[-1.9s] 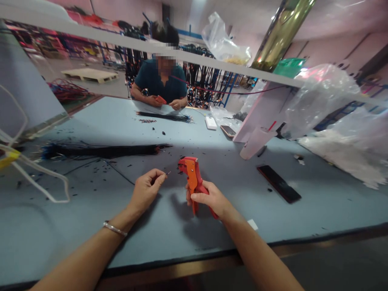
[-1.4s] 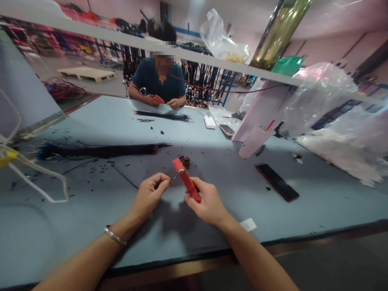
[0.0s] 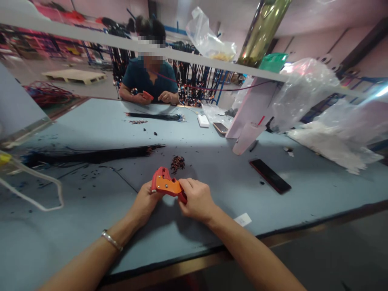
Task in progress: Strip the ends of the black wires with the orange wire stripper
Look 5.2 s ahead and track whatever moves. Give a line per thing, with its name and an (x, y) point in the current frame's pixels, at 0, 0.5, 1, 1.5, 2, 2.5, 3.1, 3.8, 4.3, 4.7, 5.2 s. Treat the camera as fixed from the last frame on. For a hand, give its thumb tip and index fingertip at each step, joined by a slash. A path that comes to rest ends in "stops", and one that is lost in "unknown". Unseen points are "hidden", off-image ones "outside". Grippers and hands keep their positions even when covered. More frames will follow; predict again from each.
orange and red wire stripper: (170, 186) (169, 182) (170, 178) (185, 168) (190, 176) (184, 185) (182, 188) stops
single thin black wire: (132, 186) (131, 186) (129, 185) (122, 185) (121, 184) (124, 182) stops
left hand: (170, 187)/(165, 194) (170, 184)/(162, 189) (171, 180)/(165, 185) (159, 174)/(159, 176) (156, 175)/(159, 175) (159, 178)/(161, 178) (161, 178)/(163, 180) (162, 178)/(163, 183) (162, 178)/(161, 184) stops
right hand: (182, 198)/(177, 187) (180, 194)/(178, 186) (179, 191)/(179, 186) (191, 179)/(190, 169) (190, 190)/(183, 185) (187, 198)/(179, 195) (185, 201)/(177, 198) (185, 201)/(177, 199) (182, 202)/(180, 202) (179, 204)/(182, 204) (177, 205)/(182, 207)

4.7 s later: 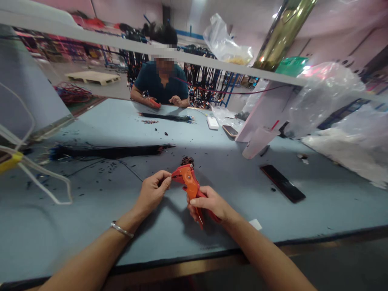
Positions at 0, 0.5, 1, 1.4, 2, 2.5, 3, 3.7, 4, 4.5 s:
orange and red wire stripper: (192, 188) (191, 188) (189, 188) (190, 185) (197, 180) (201, 174) (194, 181) (186, 190) (183, 195) (188, 187)
right hand: (190, 203)/(192, 204) (188, 204)/(192, 206) (186, 203)/(189, 206) (186, 198)/(191, 202) (194, 193)/(190, 189) (203, 198)/(190, 179) (191, 207)/(183, 189) (186, 208)/(183, 197) (187, 212)/(181, 201) (185, 208)/(181, 197)

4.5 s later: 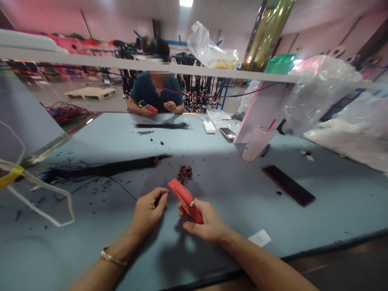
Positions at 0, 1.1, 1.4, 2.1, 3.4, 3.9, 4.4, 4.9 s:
orange and red wire stripper: (187, 201) (185, 204) (186, 202) (183, 205) (176, 207) (176, 207) (177, 206) (176, 202)
single thin black wire: (132, 195) (132, 195) (132, 195) (130, 194) (139, 196) stops
left hand: (167, 194)/(170, 195) (169, 197)/(172, 200) (169, 196)/(173, 197) (165, 190)/(167, 192) (178, 205)/(176, 200) (180, 209)/(180, 202) (180, 208)/(181, 206) (179, 205)/(178, 206)
right hand: (184, 226)/(180, 213) (182, 229)/(179, 214) (182, 228)/(180, 214) (194, 212)/(189, 197) (193, 210)/(186, 196) (194, 210)/(187, 195) (194, 212)/(187, 197) (192, 209)/(188, 200)

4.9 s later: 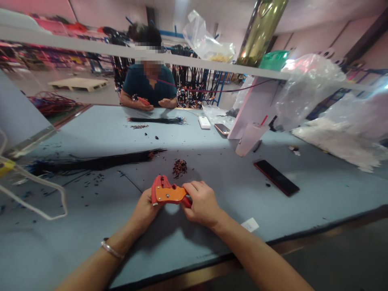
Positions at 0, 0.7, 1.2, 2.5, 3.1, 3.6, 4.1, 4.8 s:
orange and red wire stripper: (170, 194) (170, 188) (169, 185) (200, 176) (196, 176) (189, 182) stops
single thin black wire: (136, 188) (136, 186) (136, 185) (125, 190) (123, 193) (124, 189) stops
left hand: (174, 196)/(172, 198) (172, 189)/(164, 197) (171, 186)/(165, 192) (162, 183)/(162, 187) (163, 184)/(164, 187) (161, 183)/(162, 184) (162, 183)/(163, 187) (159, 183)/(160, 187)
right hand: (186, 201)/(182, 192) (183, 198)/(182, 193) (181, 196)/(183, 195) (199, 181)/(191, 179) (188, 201)/(185, 188) (187, 204)/(181, 192) (187, 201)/(181, 190) (187, 201)/(182, 191)

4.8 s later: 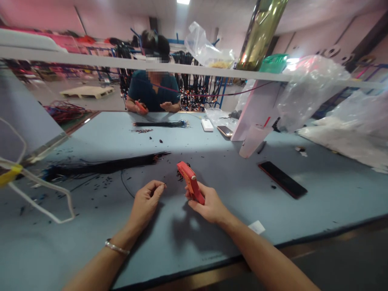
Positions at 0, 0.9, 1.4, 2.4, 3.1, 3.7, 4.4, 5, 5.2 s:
orange and red wire stripper: (192, 183) (191, 182) (191, 183) (189, 189) (186, 197) stops
single thin black wire: (129, 192) (133, 191) (135, 186) stops
right hand: (192, 203)/(187, 193) (192, 202)/(186, 193) (191, 204)/(187, 193) (194, 209)/(182, 205) (193, 217)/(180, 214) (188, 212)/(183, 215) (186, 216)/(188, 222) stops

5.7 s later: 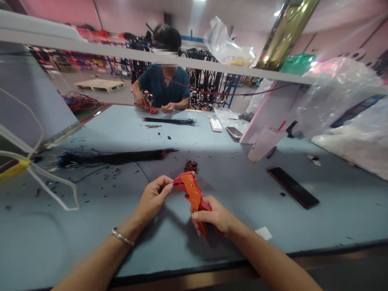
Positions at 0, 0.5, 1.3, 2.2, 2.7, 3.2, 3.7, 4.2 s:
orange and red wire stripper: (195, 196) (194, 197) (195, 191) (201, 184) (211, 179) (210, 182) stops
right hand: (191, 218)/(196, 220) (189, 217)/(195, 224) (192, 205)/(198, 215) (203, 194)/(195, 197) (211, 187)/(203, 185) stops

